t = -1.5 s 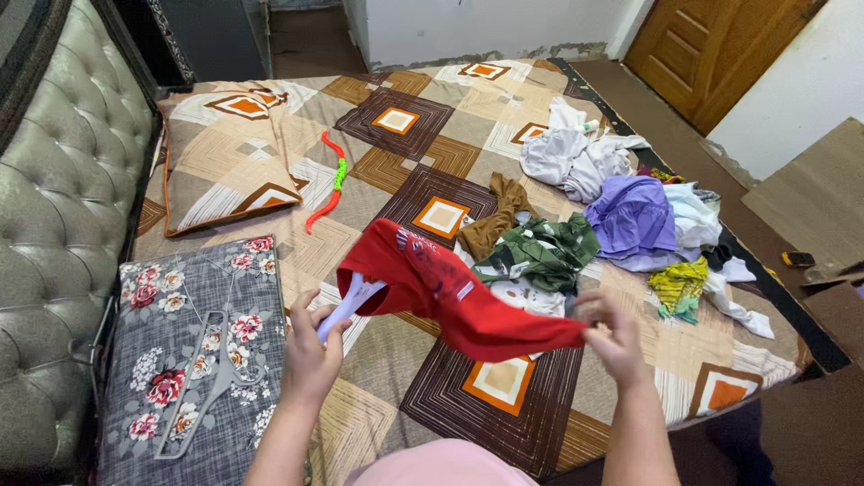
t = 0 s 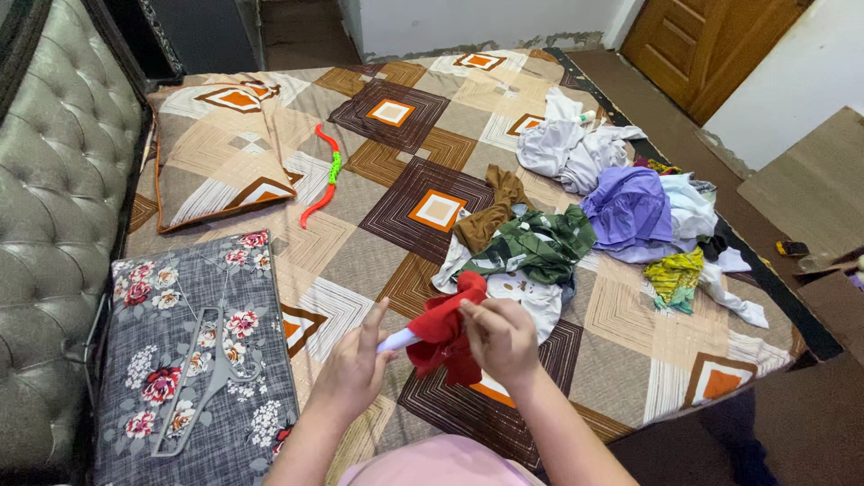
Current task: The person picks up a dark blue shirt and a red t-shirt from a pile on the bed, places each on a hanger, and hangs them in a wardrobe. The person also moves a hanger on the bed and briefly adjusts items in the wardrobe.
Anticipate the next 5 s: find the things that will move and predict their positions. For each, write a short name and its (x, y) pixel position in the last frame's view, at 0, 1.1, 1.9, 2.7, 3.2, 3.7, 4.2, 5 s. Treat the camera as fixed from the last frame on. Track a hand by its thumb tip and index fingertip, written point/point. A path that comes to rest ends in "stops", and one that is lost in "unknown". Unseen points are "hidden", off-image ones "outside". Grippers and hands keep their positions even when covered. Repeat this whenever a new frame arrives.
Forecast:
red t-shirt: (445, 333) (424, 315) (442, 333) (395, 329) (412, 344) (412, 344) (405, 357) (402, 352)
white plastic hanger: (398, 340) (410, 295) (372, 339) (428, 296) (435, 308) (439, 315) (435, 295) (424, 298)
left hand: (392, 353)/(381, 298) (364, 342)/(358, 314) (374, 347)/(363, 305) (351, 344)/(325, 308) (354, 347)/(332, 310) (367, 351)/(344, 307) (345, 329)/(306, 297) (336, 335)/(323, 314)
right hand: (460, 308)/(474, 307) (479, 297)/(506, 274) (490, 306)/(513, 285) (484, 300)/(498, 268) (488, 322)/(495, 277) (483, 328)/(485, 280) (485, 319)/(505, 274) (486, 321)/(511, 275)

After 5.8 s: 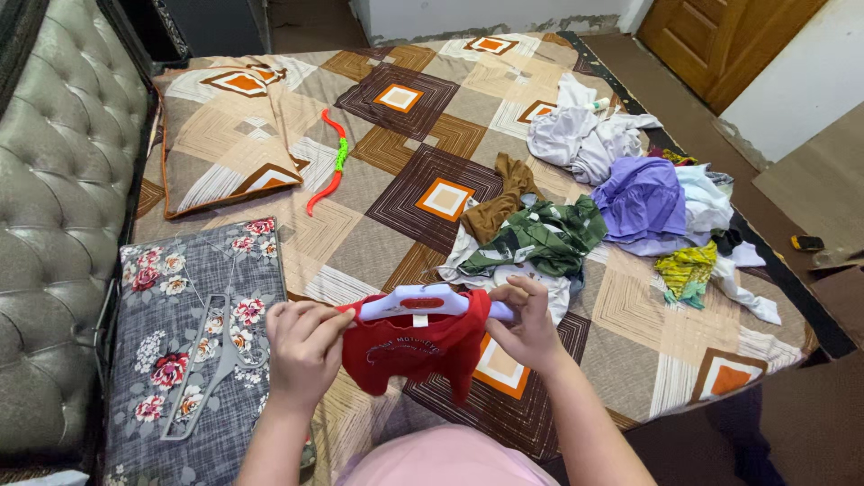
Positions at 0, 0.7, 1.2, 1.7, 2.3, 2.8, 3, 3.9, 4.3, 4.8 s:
red t-shirt: (412, 351) (413, 358) (400, 352) (403, 336) (418, 344) (429, 339) (438, 344) (458, 352) (438, 364) (383, 447)
white plastic hanger: (419, 302) (415, 303) (407, 298) (404, 294) (400, 290) (422, 297) (428, 297) (443, 300) (420, 324) (353, 406)
left hand: (340, 326)/(347, 313) (369, 328)/(359, 304) (355, 328)/(344, 306) (355, 326)/(345, 303) (350, 327)/(337, 303) (370, 331)/(360, 307) (378, 334)/(367, 310) (412, 340)/(394, 315) (395, 373)/(375, 349) outside/(279, 485)
right hand: (488, 322)/(512, 280) (480, 321)/(499, 278) (495, 307)/(511, 273) (470, 300)/(497, 266) (513, 292)/(526, 271) (516, 293)/(534, 271) (517, 288)/(542, 267) (498, 308)/(502, 266) (467, 321)/(458, 266) (409, 365)/(389, 321)

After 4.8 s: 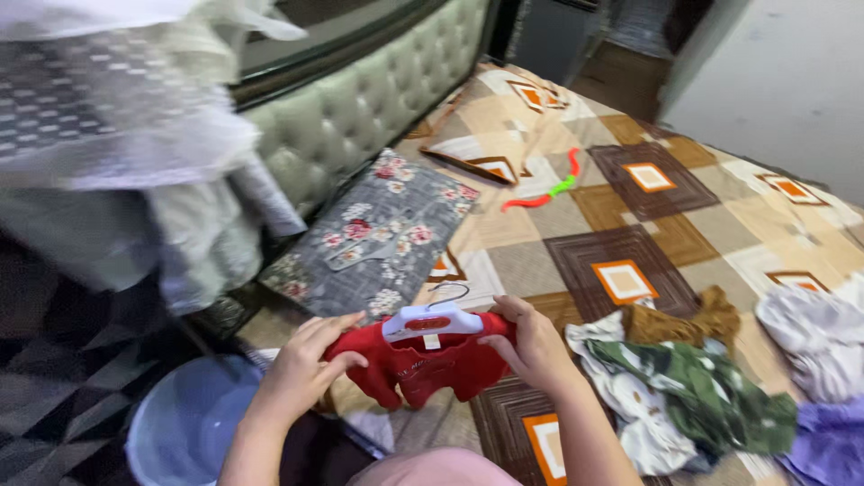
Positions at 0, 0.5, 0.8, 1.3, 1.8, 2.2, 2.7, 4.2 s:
red t-shirt: (423, 367) (273, 376) (190, 404) (19, 464) outside outside hidden hidden
white plastic hanger: (429, 323) (240, 326) (116, 340) outside outside hidden hidden hidden
left hand: (362, 361)/(356, 318) (164, 412)/(134, 376) (31, 465)/outside outside outside unknown
right hand: (486, 339)/(499, 298) (317, 316)/(327, 273) (217, 319)/(211, 263) (16, 338)/outside outside unknown

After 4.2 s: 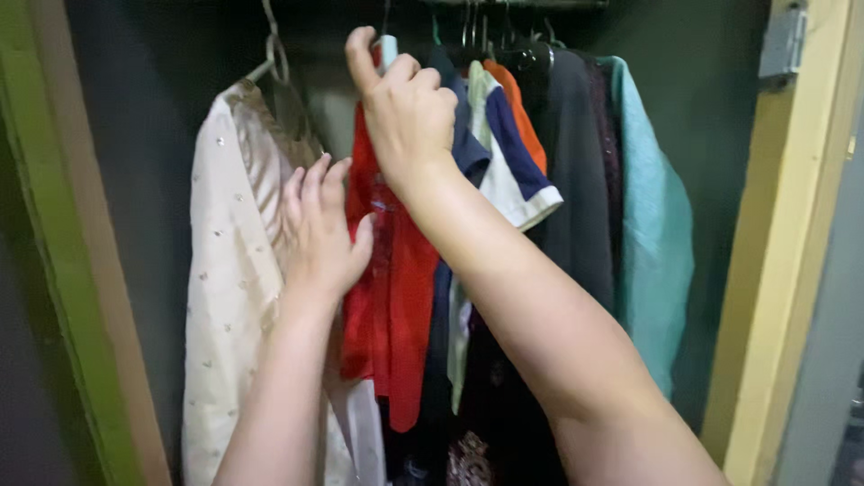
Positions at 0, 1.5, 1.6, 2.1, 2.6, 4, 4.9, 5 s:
red t-shirt: (391, 270) (408, 165) (408, 165) (408, 165) (408, 165) hidden hidden hidden
white plastic hanger: (387, 51) outside hidden hidden hidden hidden hidden hidden
left hand: (367, 224)/(343, 163) (383, 172)/(369, 114) (379, 192)/(362, 134) (478, 311)/(448, 254) (541, 429)/(512, 346) unknown
right hand: (390, 66)/(371, 24) (460, 87)/(445, 37) (460, 128)/(439, 78) (497, 316)/(532, 269) (622, 478)/(691, 451) unknown

